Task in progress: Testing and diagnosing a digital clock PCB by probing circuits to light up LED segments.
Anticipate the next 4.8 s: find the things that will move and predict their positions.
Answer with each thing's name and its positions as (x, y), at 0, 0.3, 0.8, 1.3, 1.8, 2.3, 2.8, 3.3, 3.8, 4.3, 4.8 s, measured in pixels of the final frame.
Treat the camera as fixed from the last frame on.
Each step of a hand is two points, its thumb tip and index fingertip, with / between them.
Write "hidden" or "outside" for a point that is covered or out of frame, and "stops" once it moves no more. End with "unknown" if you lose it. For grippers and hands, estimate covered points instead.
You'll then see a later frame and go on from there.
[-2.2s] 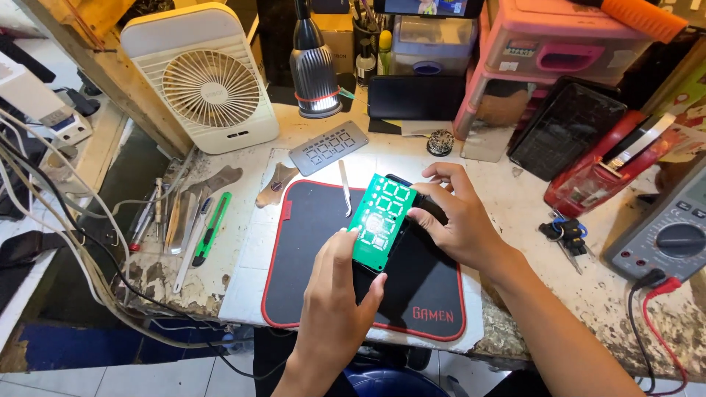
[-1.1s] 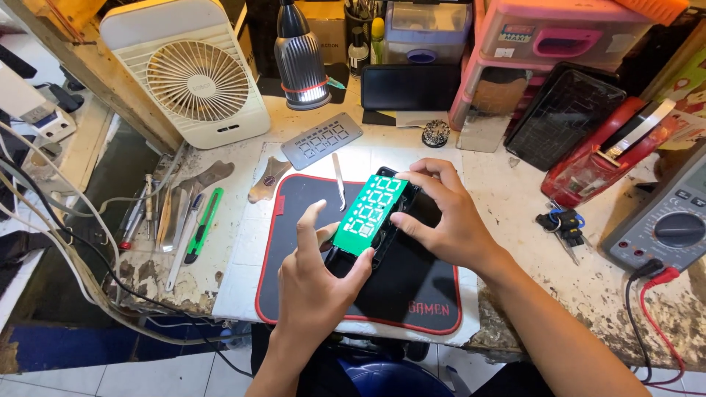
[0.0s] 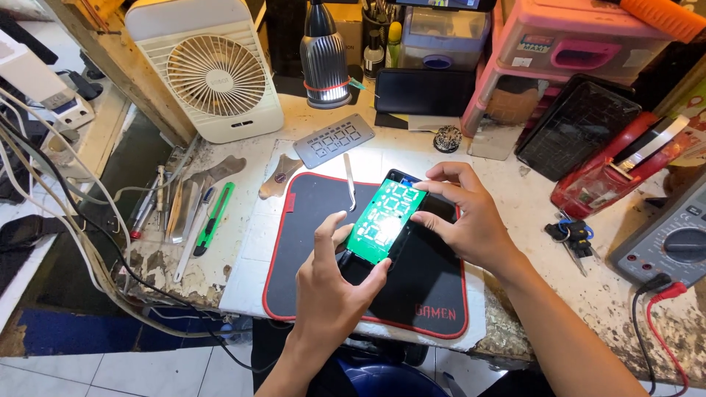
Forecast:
green clock circuit board: (386, 221) (384, 219) (375, 214) (375, 210) (376, 211) (376, 213) (372, 209) (371, 211) (355, 198) (334, 197) (358, 217)
black clock casing with battery and speaker: (390, 226) (388, 224) (390, 220) (390, 220) (390, 220) (390, 220) (390, 220) (390, 220) (380, 211) (369, 211) (380, 225)
small blue precision screwdriver: hidden hidden (464, 192) (466, 208) (473, 187) (477, 193) (466, 191) (467, 191) (509, 206) stops
left hand: (387, 265)/(344, 217) (384, 260)/(342, 215) (368, 251)/(332, 207) (362, 246)/(334, 204) (366, 246)/(337, 204) (367, 248)/(338, 206) (366, 246)/(337, 206) (363, 245)/(337, 207) (336, 230)/(324, 206) (309, 221)/(316, 207) (351, 253)/(329, 218)
right hand: (415, 215)/(414, 186) (415, 212)/(413, 184) (454, 190)/(452, 181) (456, 202)/(473, 215) (477, 199)/(482, 213) (472, 201)/(487, 213) (468, 199)/(484, 216) (471, 196)/(485, 210) (404, 203)/(407, 165) (383, 189)/(395, 159) (412, 216)/(409, 183)

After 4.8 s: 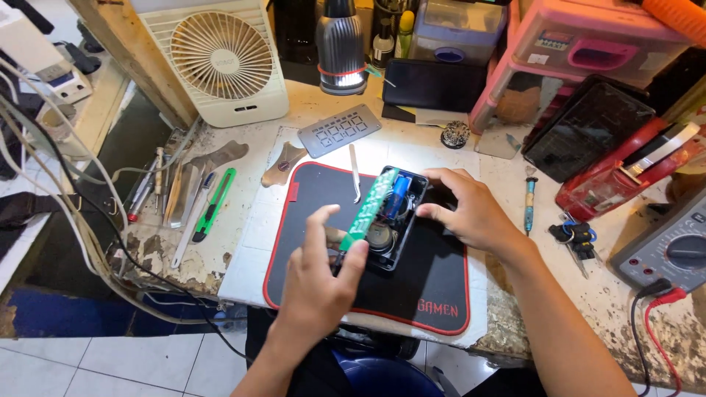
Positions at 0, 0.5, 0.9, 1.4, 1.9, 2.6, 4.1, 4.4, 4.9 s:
green clock circuit board: (370, 208) (389, 226) (391, 229) (391, 232) (391, 218) (372, 210) stops
black clock casing with battery and speaker: (388, 218) (405, 227) stops
curved metal tweezers: (354, 173) (354, 173) (354, 173) (357, 154) (510, 142) (446, 224) (402, 240) stops
left hand: (362, 245)/(339, 208) (398, 269)/(360, 223) (400, 271)/(364, 228) (397, 272)/(366, 230) (387, 254)/(355, 217) (347, 231)/(348, 205) (343, 228)/(355, 203) stops
right hand: (421, 211)/(419, 177) (440, 222)/(431, 197) (375, 170)/(390, 177) (375, 163)/(385, 163) (503, 138)/(487, 146) (429, 224)/(417, 210) (393, 246)/(382, 234) stops

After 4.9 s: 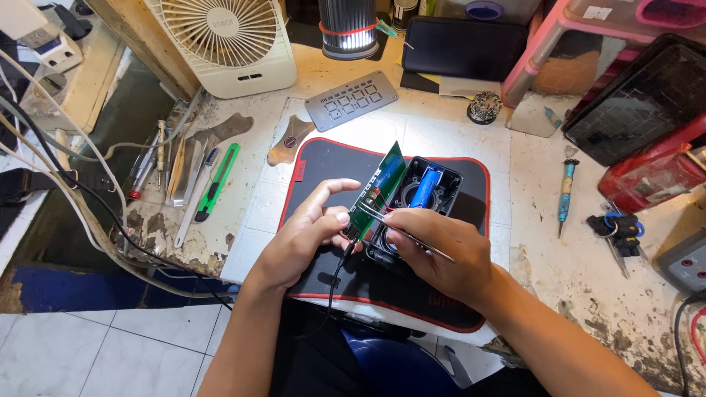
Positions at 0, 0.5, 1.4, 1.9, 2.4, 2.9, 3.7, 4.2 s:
green clock circuit board: (376, 192) (376, 193) (376, 192) (375, 193) (387, 198) stops
curved metal tweezers: (406, 232) (407, 231) (411, 228) (412, 226) (445, 240) (445, 245) (388, 226) (384, 225)
left hand: (346, 217)/(360, 185) (347, 217)/(362, 185) (350, 221)/(361, 183) (353, 221)/(374, 196) (374, 244)/(376, 206) (372, 240)/(375, 205) (360, 226)/(388, 211) (361, 230)/(384, 206)
right hand: (396, 237)/(386, 223) (397, 236)/(387, 221) (398, 233)/(388, 220) (403, 230)/(390, 216) (433, 236)/(418, 233) (438, 242)/(424, 245) (390, 232)/(406, 263) (393, 226)/(385, 260)

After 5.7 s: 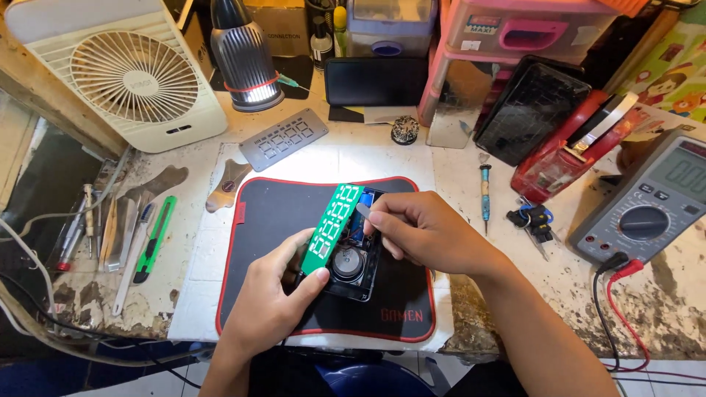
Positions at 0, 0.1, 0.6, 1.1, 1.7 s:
green clock circuit board: (332, 228) (333, 229) (328, 217) (319, 223) (315, 218)
curved metal tweezers: (370, 215) (369, 215) (334, 244) (321, 249) (313, 244)
left hand: (325, 270)/(328, 235) (329, 269)/(328, 234) (304, 253)/(329, 242) (296, 250)/(327, 239) (292, 247)/(322, 259)
right hand: (373, 215)/(371, 239) (373, 216)/(370, 238) (346, 247)/(337, 241) (332, 252)/(320, 245) (311, 237)/(313, 270)

